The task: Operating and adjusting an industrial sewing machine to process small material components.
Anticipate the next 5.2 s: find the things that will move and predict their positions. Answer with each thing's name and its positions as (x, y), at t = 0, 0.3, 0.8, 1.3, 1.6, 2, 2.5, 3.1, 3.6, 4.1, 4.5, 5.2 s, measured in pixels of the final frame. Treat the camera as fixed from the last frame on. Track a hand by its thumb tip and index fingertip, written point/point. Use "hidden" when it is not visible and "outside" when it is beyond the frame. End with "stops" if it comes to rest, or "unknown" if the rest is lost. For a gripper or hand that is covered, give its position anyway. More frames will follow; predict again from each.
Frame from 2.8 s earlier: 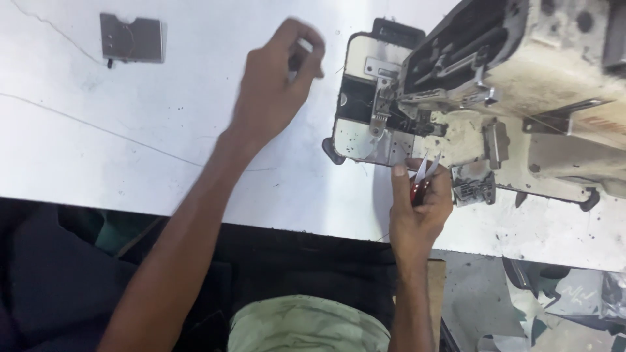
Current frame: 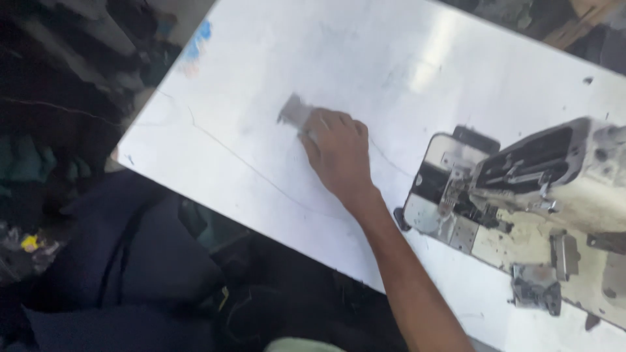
square metal slide plate: (296, 112) (298, 129) (348, 186) (381, 231) (417, 186) (427, 190) (424, 190) (422, 193) (378, 199) (424, 179) (432, 181) (434, 180)
right hand: (304, 136)/(309, 118) (294, 144)/(309, 119) (352, 188)/(345, 184) (394, 253)/(395, 235) (450, 288)/(452, 280) (445, 282)/(451, 276) (438, 278)/(444, 269) (420, 255)/(425, 249) (420, 256)/(425, 250) (422, 255)/(425, 251) stops

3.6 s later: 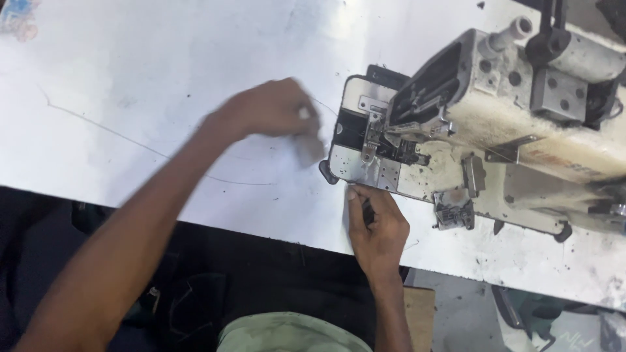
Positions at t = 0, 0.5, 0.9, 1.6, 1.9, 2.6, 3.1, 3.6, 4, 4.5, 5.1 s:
square metal slide plate: (308, 145) (347, 113) (356, 114) (358, 113) (357, 110) (359, 115) (359, 118) (356, 120) stops
left hand: (316, 126)/(312, 119) (336, 118)/(331, 108) (358, 124)/(340, 113) (354, 125)/(339, 117) (353, 123)/(337, 117) (352, 119)/(340, 112) (350, 121)/(340, 116) (353, 127)/(338, 112) (349, 117)/(337, 125) (350, 120)/(334, 125) (334, 124)/(321, 99)
right hand: (353, 193)/(357, 186) (355, 192)/(358, 187) (356, 189)/(360, 185) (354, 188)/(358, 183) (355, 188)/(358, 184) (354, 188)/(357, 185) (352, 187)/(356, 183) (350, 187)/(353, 183) (351, 187)/(353, 182) (356, 174)/(363, 159) (353, 166)/(354, 128)

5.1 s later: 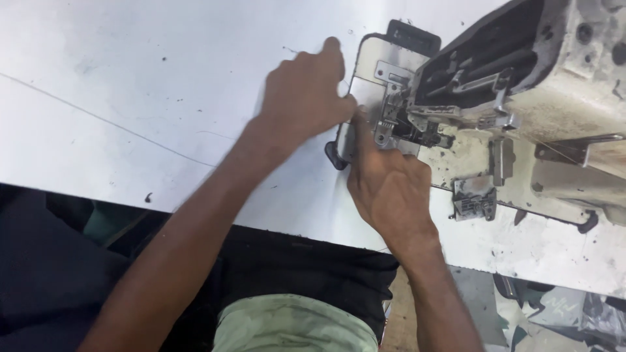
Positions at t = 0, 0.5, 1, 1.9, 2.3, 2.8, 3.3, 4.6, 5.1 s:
square metal slide plate: (367, 101) (377, 117) stops
slotted metal sewing attachment: (474, 198) (474, 198) (486, 221) (476, 226) (449, 144) (433, 138) (429, 138) (433, 142) (431, 144)
left hand: (342, 103)/(328, 72) (350, 81)/(345, 55) (373, 105)/(372, 80) (353, 296)/(358, 282) (341, 237)/(350, 210) (341, 233)/(351, 213) (343, 230)/(350, 212) (389, 171)/(405, 144) (391, 177)/(406, 148)
right hand: (363, 156)/(366, 110) (491, 229)/(496, 223) (496, 232)/(503, 235) (507, 239)/(496, 236) (487, 153)/(492, 146) (461, 139)/(462, 132) (455, 142)/(457, 137) (441, 154)/(451, 152) (443, 154)/(456, 152)

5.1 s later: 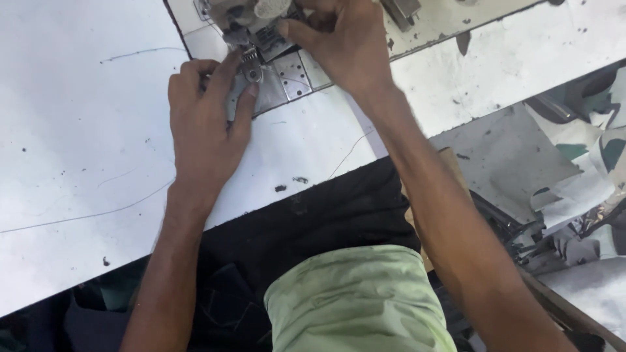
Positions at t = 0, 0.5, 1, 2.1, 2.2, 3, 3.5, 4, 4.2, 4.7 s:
slotted metal sewing attachment: (270, 29) (272, 31) (278, 34) (280, 29) (278, 30) (281, 28) stops
oblong metal cover: (402, 11) (402, 11) (402, 11) (402, 11) (402, 11) outside (411, 13) (341, 168) (334, 175) (323, 195)
small shiny metal clamp: hidden hidden hidden hidden hidden hidden outside (329, 155) (322, 158) (312, 179)
left hand: (252, 94)/(237, 55) (246, 94)/(232, 58) (243, 93)/(231, 54) (278, 97)/(263, 44) (290, 86)/(279, 33) (307, 49)/(286, 12) (284, 105)/(259, 96) (339, 175)/(332, 138) (328, 182)/(316, 145) (300, 198)/(309, 165)
right hand: (284, 30)/(297, 17) (280, 35)/(294, 1) (281, 38)/(299, 10) (318, 1)/outside (317, 11)/outside (383, 9)/outside (425, 13)/(419, 30) (360, 173)/(355, 161) (346, 185)/(348, 168) (334, 194)/(333, 182)

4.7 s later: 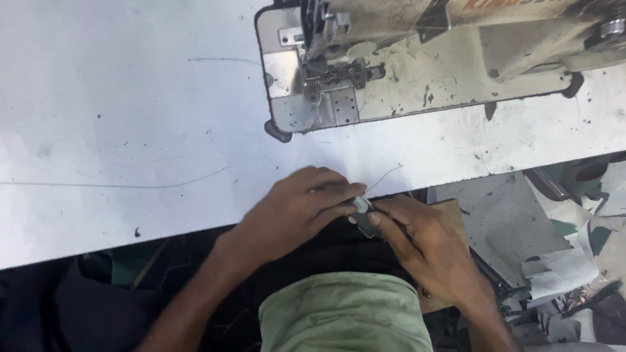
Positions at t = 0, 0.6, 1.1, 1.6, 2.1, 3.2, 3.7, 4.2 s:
oblong metal cover: (365, 220) (362, 235) (353, 222) (438, 135) (467, 102) stops
small shiny metal clamp: (360, 203) (351, 221) (348, 205) (279, 182) hidden (454, 95) (401, 63) (399, 67)
left hand: (349, 217)/(363, 190) (348, 235)/(356, 214) (346, 213)/(342, 196) (269, 176)/(270, 170) (341, 209)/(344, 192) (372, 122)/(363, 96) (385, 77)/(382, 54) (380, 86)/(371, 61)
right hand: (376, 220)/(374, 211) (369, 229)/(364, 223) (365, 221)/(358, 208) (450, 150)/(446, 142) (413, 174)/(408, 163) (454, 107)/(449, 99) (417, 66)/(411, 66) (415, 69)/(409, 69)

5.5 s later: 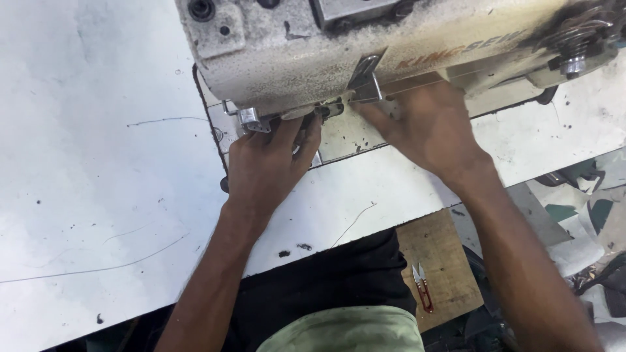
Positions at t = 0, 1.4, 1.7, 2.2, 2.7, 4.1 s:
right hand: (367, 101)/(372, 81) (328, 127)/(322, 106) (327, 125)/(322, 101) (323, 124)/(321, 89) (326, 118)/(321, 81) (329, 111)/(335, 49)

